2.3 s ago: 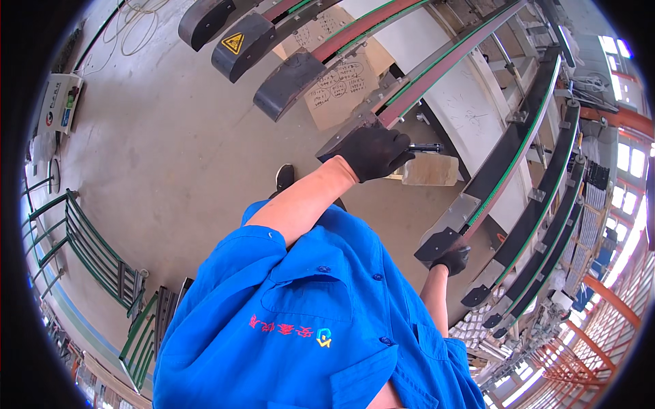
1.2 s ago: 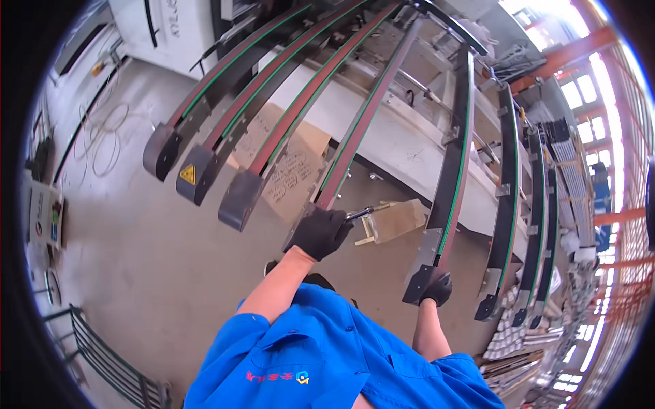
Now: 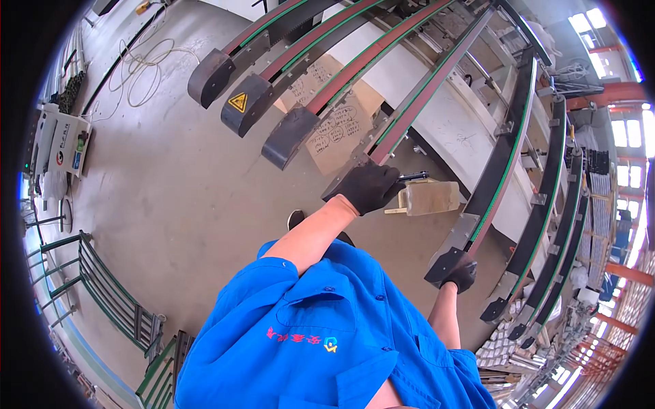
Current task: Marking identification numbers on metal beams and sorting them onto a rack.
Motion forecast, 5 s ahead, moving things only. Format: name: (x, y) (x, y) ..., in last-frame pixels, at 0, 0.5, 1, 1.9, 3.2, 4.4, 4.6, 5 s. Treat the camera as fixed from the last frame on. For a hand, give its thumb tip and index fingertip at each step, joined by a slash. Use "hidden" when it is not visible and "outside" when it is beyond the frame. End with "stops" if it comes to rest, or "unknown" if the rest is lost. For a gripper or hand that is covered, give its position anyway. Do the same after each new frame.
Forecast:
black and silver marker pen: (411, 177) (412, 177) (413, 177) (410, 177) (410, 176) (409, 240) (412, 240) (412, 217)
left hand: (400, 187)/(393, 180) (400, 187)/(393, 179) (400, 187)/(394, 179) (399, 186)/(391, 179) (398, 185)/(391, 179) (395, 255)/(391, 245) (394, 254)/(388, 244) (379, 230)/(373, 222)
right hand: (470, 260)/(465, 265) (468, 259)/(466, 264) (473, 262)/(466, 264) (472, 262)/(465, 264) (472, 261)/(465, 263) (408, 243)/(399, 233) (412, 240)/(400, 231) (429, 214)/(414, 204)

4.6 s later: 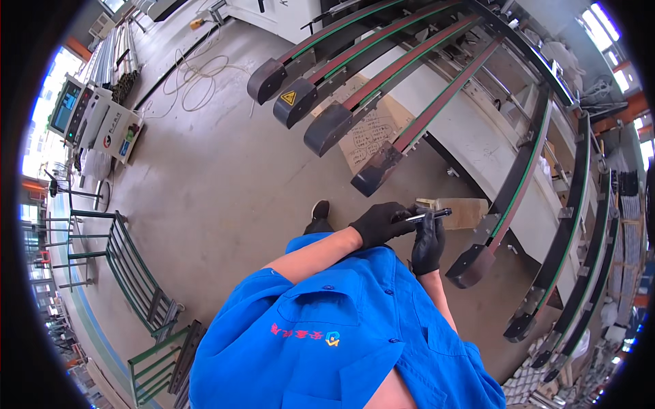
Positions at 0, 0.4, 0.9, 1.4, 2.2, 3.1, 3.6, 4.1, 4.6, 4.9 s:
black and silver marker pen: (428, 216) (427, 192) (424, 168) (416, 159) (410, 155) (408, 151) (408, 151) (410, 161) (412, 163) (414, 166)
left hand: (411, 227)/(406, 221) (397, 201)/(393, 198) (343, 116)/(342, 122) (346, 117)/(345, 121) (339, 116)/(337, 123) (344, 113)/(338, 119) (341, 116)/(339, 118) (342, 122)/(342, 125) stops
right hand: (428, 215)/(417, 208) (442, 189)/(429, 181) (416, 165)/(415, 170) (409, 160)/(414, 163) (405, 156)/(408, 161) (402, 152)/(408, 158) (402, 153)/(407, 158) (406, 160)/(407, 166) stops

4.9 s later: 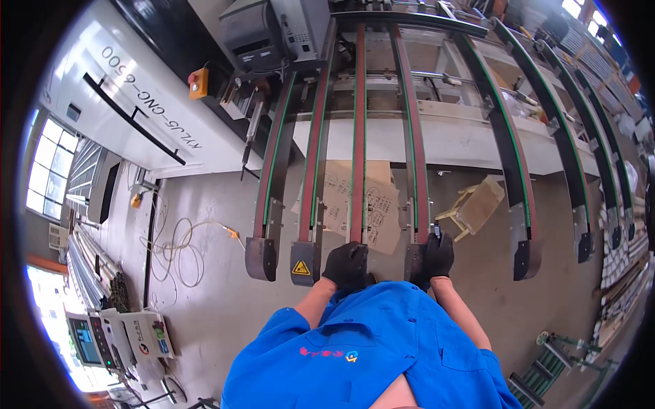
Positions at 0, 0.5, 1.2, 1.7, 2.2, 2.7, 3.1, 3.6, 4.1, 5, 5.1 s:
black and silver marker pen: (437, 232) (438, 232) (439, 236) (440, 237) (445, 243) (443, 247) stops
left hand: (366, 254)/(364, 251) (334, 221)/(339, 224) (273, 165)/(278, 167) (255, 140)/(253, 139) (208, 105)/(193, 101) (200, 103)/(187, 98) (197, 101)/(188, 94) stops
right hand: (433, 235)/(436, 237) (434, 235)/(437, 238) (435, 240)/(437, 243) (436, 241)/(437, 244) (441, 247)/(442, 250) (440, 251)/(441, 251) stops

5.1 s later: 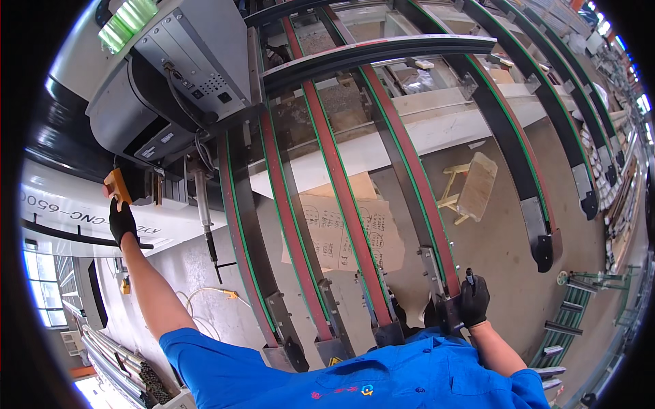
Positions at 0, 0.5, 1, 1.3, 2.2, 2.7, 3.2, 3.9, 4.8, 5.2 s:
black and silver marker pen: (471, 278) (470, 278) (470, 278) (470, 278) (474, 280) (507, 238) (398, 74) (476, 234) (484, 260) (492, 252)
dark metal beam with white film: (379, 50) (379, 50) (379, 50) (379, 50) (379, 50) (379, 50) (442, 292) (436, 290) (452, 289) (450, 269)
dark metal beam with white film: (289, 8) (289, 8) (289, 8) (289, 8) (289, 8) (289, 8) (360, 105) (440, 279) (453, 277) (451, 252)
left hand: (123, 201)/(115, 196) (123, 202)/(115, 196) (123, 202)/(115, 196) (123, 202)/(114, 196) (123, 202)/(114, 197) (130, 221)/(113, 215) (369, 323)/(346, 297) (403, 313)/(380, 276) (430, 315)/(419, 288) (419, 299)/(422, 273)
right hand: (467, 284)/(468, 282) (467, 284)/(468, 281) (468, 283)/(468, 282) (468, 284)/(468, 281) (471, 284)/(470, 283) (496, 234)/(500, 226) (403, 89)/(395, 78) (484, 250)/(476, 229) (504, 266)/(487, 247) (498, 259)/(496, 238)

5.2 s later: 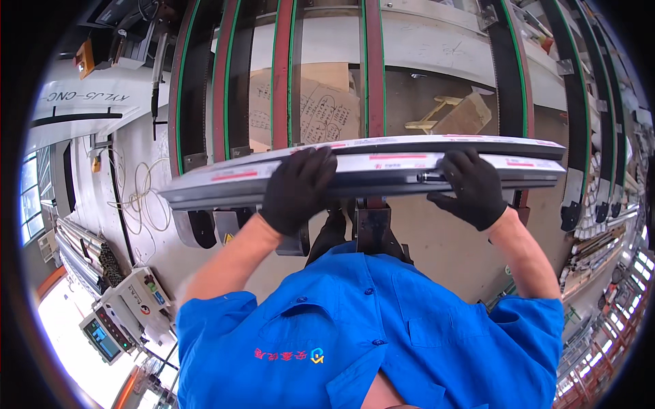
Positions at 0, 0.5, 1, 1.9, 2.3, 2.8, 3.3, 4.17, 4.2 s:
black and silver marker pen: (435, 178) (426, 207) (486, 128) (439, 209) (428, 210) (436, 203) (447, 213) (442, 206) (442, 206)
black marker cap: hidden (394, 220) (370, 198) (333, 163) (332, 164) (329, 162) (325, 159) (324, 118) (324, 120)
dark metal beam with white film: (374, 172) (375, 195) (375, 195) (375, 195) (375, 195) (375, 195) (375, 195) (387, 197) (386, 196)
dark metal beam with white film: (377, 148) (368, 156) (368, 156) (376, 175) (376, 178) (383, 179) (385, 177) (389, 148) (388, 150)
left hand: (327, 195)/(334, 161) (350, 226)/(345, 187) (337, 198)/(323, 189) (340, 173)/(323, 159) (341, 173)/(323, 156) (338, 168)/(321, 156) (336, 165)/(320, 154) (335, 120)/(317, 115) (335, 126)/(318, 120)
right hand: (440, 192)/(446, 163) (418, 201)/(406, 197) (469, 128)/(461, 117) (424, 198)/(425, 191) (415, 198)/(416, 192) (425, 194)/(429, 188) (432, 202)/(434, 197) (428, 208)/(432, 201) (428, 206)/(431, 202)

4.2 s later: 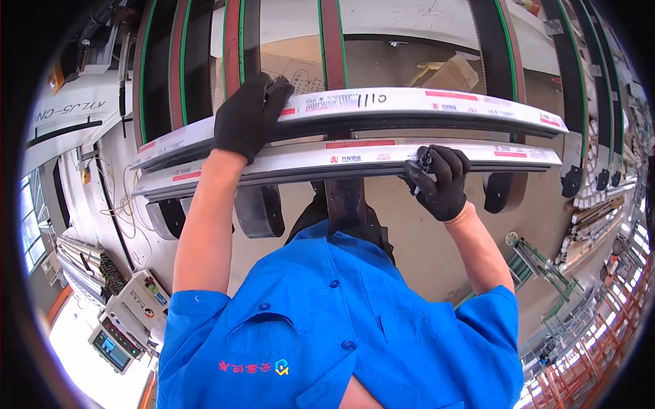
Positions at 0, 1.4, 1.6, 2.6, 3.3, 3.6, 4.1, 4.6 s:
black and silver marker pen: (423, 168) (421, 148) (431, 150) (403, 159) (373, 228) (371, 195) (348, 172) (360, 177)
black marker cap: (276, 85) (281, 106) (281, 106) (292, 132) (321, 233) hidden hidden hidden
dark metal beam with white film: (353, 160) (342, 159) (342, 159) (342, 159) (342, 159) (342, 159) (360, 155) (366, 177)
dark metal beam with white film: (353, 108) (345, 126) (346, 125) (340, 117) (340, 117) (353, 114) (343, 115) (359, 123)
left hand: (287, 88)/(272, 87) (291, 111)/(270, 113) (291, 111)/(271, 112) (294, 144)/(286, 116) (327, 249)/(318, 237) (357, 225)/(364, 217) (375, 186)/(385, 166) (375, 184)/(381, 158)
right hand: (408, 170)/(408, 163) (400, 145)/(402, 147) (407, 149)/(409, 149) (388, 158)/(385, 141) (367, 228)/(364, 211) (432, 127)/(435, 79) (450, 140)/(448, 112) (470, 196)/(464, 146)

